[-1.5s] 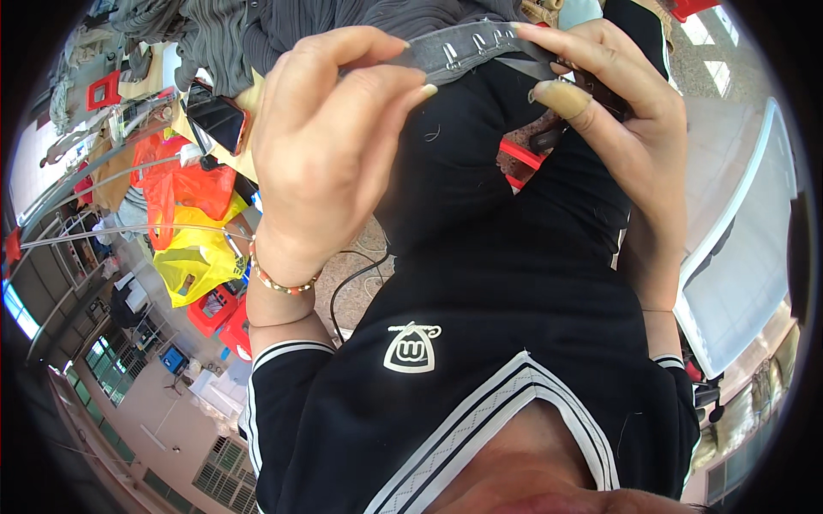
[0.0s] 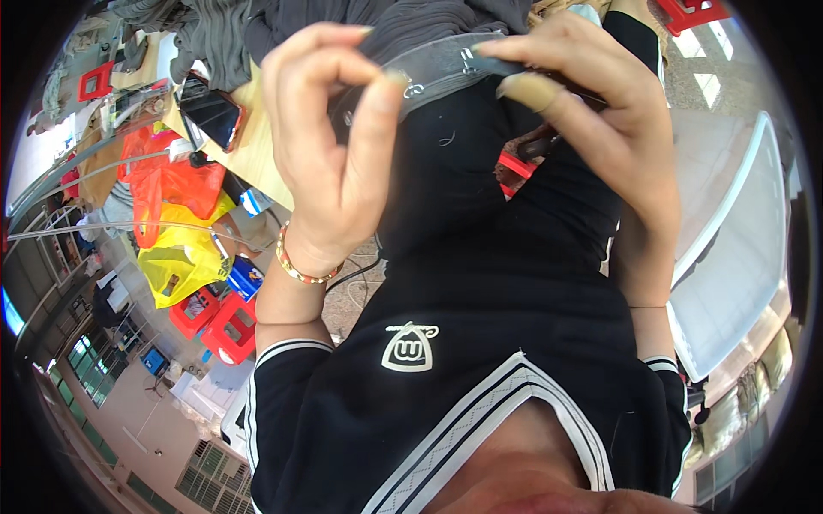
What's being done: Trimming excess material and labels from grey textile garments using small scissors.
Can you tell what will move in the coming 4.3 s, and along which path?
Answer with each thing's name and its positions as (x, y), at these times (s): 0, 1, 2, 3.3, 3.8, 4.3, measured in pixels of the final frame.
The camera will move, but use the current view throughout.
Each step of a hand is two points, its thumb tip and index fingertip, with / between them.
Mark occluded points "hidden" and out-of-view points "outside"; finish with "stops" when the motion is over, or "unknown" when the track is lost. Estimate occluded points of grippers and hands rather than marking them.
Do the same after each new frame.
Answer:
grey ribbed garment with metal hooks: (424, 39) (394, 55) (373, 67) (450, 14) (429, 13) (434, 20)
small thread snips: (540, 75) (508, 80) (428, 112) (554, 87) (492, 87) (497, 93)
left hand: (407, 87)/(377, 62) (402, 145)/(391, 101) (346, 116)/(356, 103) (401, 66)/(411, 67) (396, 62)/(418, 61) (411, 77)/(410, 60)
right hand: (525, 91)/(493, 49) (512, 116)/(481, 60) (440, 136)/(390, 87) (538, 109)/(513, 47) (484, 112)/(454, 56) (502, 112)/(473, 66)

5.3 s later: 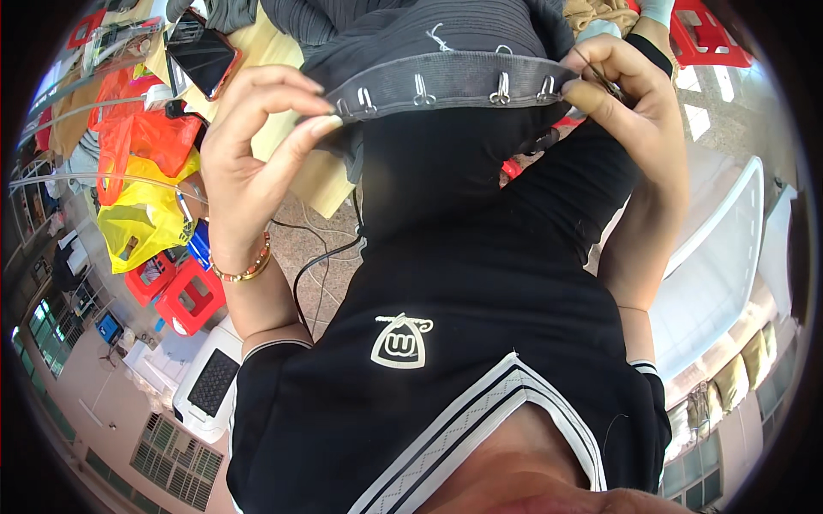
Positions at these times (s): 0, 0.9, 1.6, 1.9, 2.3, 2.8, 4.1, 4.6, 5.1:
grey ribbed garment with metal hooks: (437, 45) (488, 34) (455, 27) (471, 35) (520, 35) (534, 36) (544, 46) (538, 36) (473, 34)
small thread snips: (607, 82) (568, 137) (485, 121) (571, 104) (627, 102) (612, 129) (567, 147) (536, 123) (597, 84)
left hand: (316, 122)/(312, 104) (429, 116)/(420, 102) (409, 103)/(414, 84) (404, 121)/(399, 111) (479, 107)/(503, 73) (478, 107)/(496, 96) (479, 106)/(478, 88) (484, 99)/(484, 85) (386, 88)/(342, 45)
right hand: (571, 100)/(571, 78) (548, 157)/(548, 93) (502, 141)/(470, 84) (572, 133)/(566, 72) (616, 127)/(621, 78) (593, 146)/(599, 91) (544, 159)/(560, 100) (528, 136)/(534, 78) (566, 87)/(560, 57)

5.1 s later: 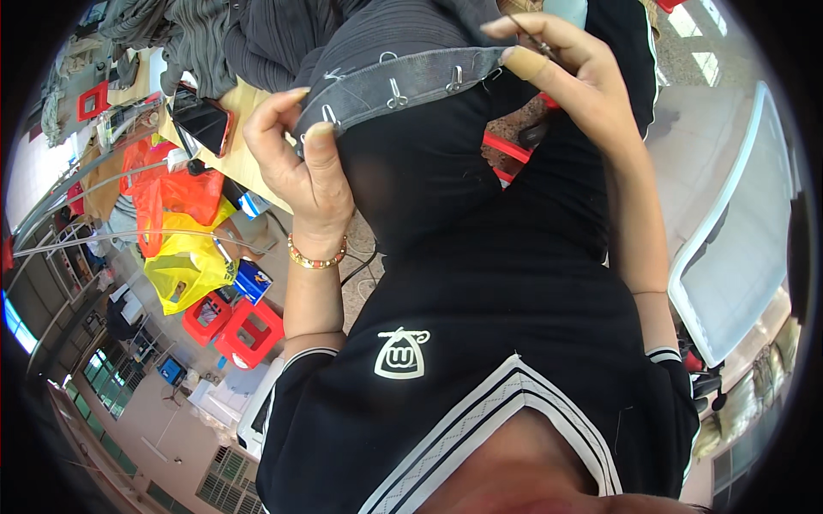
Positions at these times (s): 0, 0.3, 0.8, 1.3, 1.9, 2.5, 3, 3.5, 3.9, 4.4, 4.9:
grey ribbed garment with metal hooks: (392, 45) (360, 61) (345, 37) (355, 33) (327, 49) (356, 20) (362, 15) (340, 34) (334, 35) (343, 33) (404, 2)
small thread snips: (540, 44) (511, 18) (473, 3) (502, 18) (453, 73) outside (506, 59) (466, 102) (421, 96) (424, 94) (549, 72)
left hand: (326, 121)/(290, 94) (268, 151)/(269, 151) (339, 119)/(311, 84) (354, 107)/(346, 91) (281, 123)/(296, 105) (366, 98)/(356, 76) (353, 106)/(346, 100) (344, 105)/(290, 82) (324, 105)/(276, 76) (323, 119)/(276, 99) (396, 96)/(416, 70)
right hand: (509, 59)/(494, 32) (481, 43)/(477, 31) (451, 30)/outside (477, 66)/outside (457, 108)/(418, 50) (426, 6)/outside (500, 91)/(474, 21) (476, 127)/(437, 69) (451, 114)/(392, 61) (456, 110)/(406, 68) (544, 97)/(526, 42)

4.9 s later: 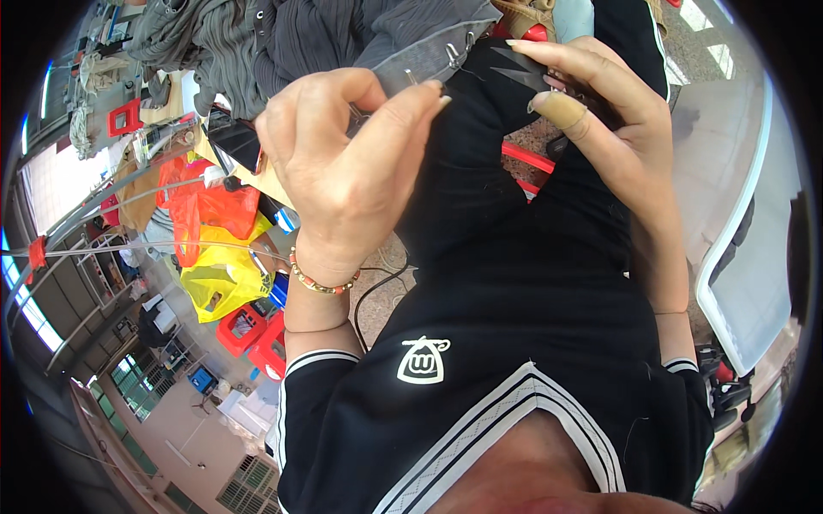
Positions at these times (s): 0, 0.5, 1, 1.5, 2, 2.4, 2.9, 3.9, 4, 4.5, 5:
grey ribbed garment with metal hooks: (411, 28) (411, 23) (405, 33) (402, 36) (405, 31) (358, 52) (334, 37) (394, 73) (391, 77) (373, 89) (356, 98)
small thread snips: (550, 82) (493, 96) (472, 95) (466, 99) (463, 94) (584, 13) (525, 38) (567, 32) (554, 31) (500, 88) (427, 137)
left hand: (414, 115)/(427, 90) (383, 88)/(378, 85) (375, 86)/(372, 83) (355, 91)/(346, 64) (373, 94)/(359, 73) (336, 164)/(319, 153) (359, 104)/(316, 56) (342, 152)/(349, 126) (340, 153)/(340, 126) (390, 161)/(381, 132) (355, 164)/(342, 153)
right hand: (549, 107)/(525, 56) (493, 112)/(462, 61) (482, 110)/(447, 64) (468, 119)/(443, 68) (474, 109)/(446, 67) (564, 32)/outside (518, 72)/(500, 12) (554, 46)/(547, 42) (529, 57)/(520, 47) (494, 113)/(470, 65) (451, 153)/(398, 115)

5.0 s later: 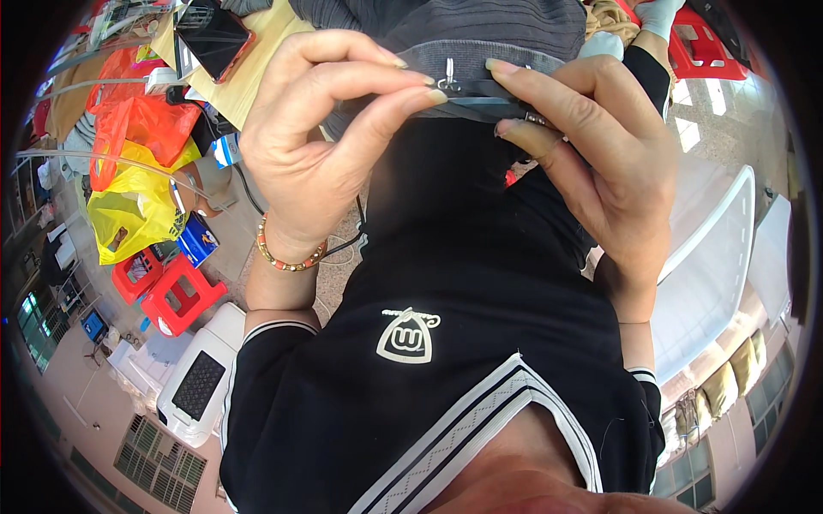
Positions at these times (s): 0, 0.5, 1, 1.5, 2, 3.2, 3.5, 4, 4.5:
grey ribbed garment with metal hooks: (463, 28) (467, 28) (519, 30) (541, 30) (539, 29) (557, 31) (563, 30) (573, 30) (579, 26)
small thread snips: (519, 109) (505, 105) (655, 112) (616, 125) (593, 126) (568, 117) (564, 111) (589, 124) (586, 105)
left hand: (405, 98)/(406, 77) (426, 109)/(417, 89) (474, 115)/(484, 86) (491, 92)/(521, 78) (507, 118)/(515, 95) (545, 79)/(541, 67) (550, 73)/(546, 61) (532, 53)/(535, 46) (534, 57)/(539, 54)
right hand: (525, 135)/(513, 73) (517, 125)/(502, 73) (642, 121)/(654, 79) (600, 139)/(609, 89) (578, 141)/(586, 92) (555, 129)/(562, 88) (554, 123)/(560, 88) (570, 135)/(580, 88) (578, 126)/(582, 68)

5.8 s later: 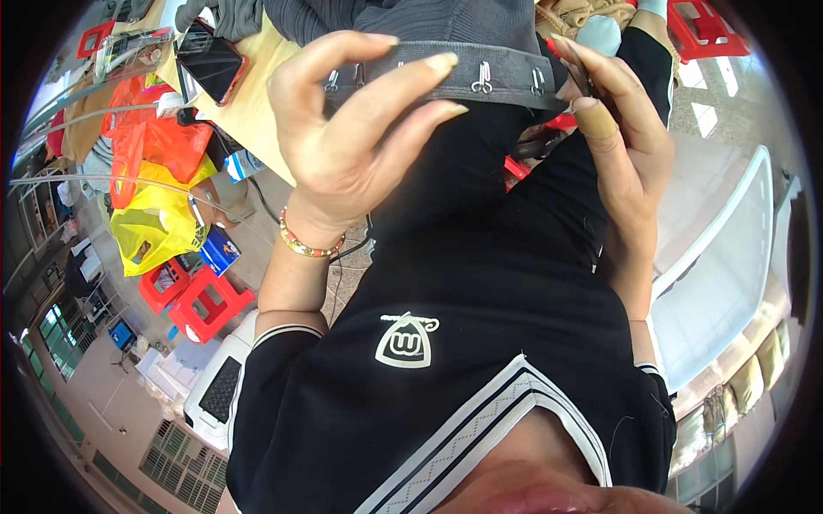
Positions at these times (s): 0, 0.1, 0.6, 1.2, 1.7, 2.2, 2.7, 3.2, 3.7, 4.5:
grey ribbed garment with metal hooks: (444, 26) (444, 26) (422, 27) (428, 30) (468, 21) (498, 35) (471, 28) (482, 34) (505, 32) (510, 34)
small thread snips: (581, 80) (581, 85) (506, 105) (473, 96) (653, 83) (612, 107) (575, 117) (585, 101) (586, 118) (577, 130)
left hand: (436, 105)/(431, 66) (439, 104)/(440, 75) (399, 95)/(387, 77) (395, 100)/(390, 77) (463, 145)/(443, 119) (473, 110)/(492, 95) (456, 136)/(460, 127) (468, 114)/(470, 78) (479, 114)/(489, 105) (496, 87)/(505, 71)
right hand: (568, 103)/(562, 53) (561, 107)/(562, 50) (512, 128)/(485, 65) (488, 117)/(451, 59) (622, 97)/(635, 42) (596, 126)/(597, 72) (556, 135)/(555, 78) (566, 123)/(567, 70) (567, 137)/(572, 81) (559, 144)/(569, 87)

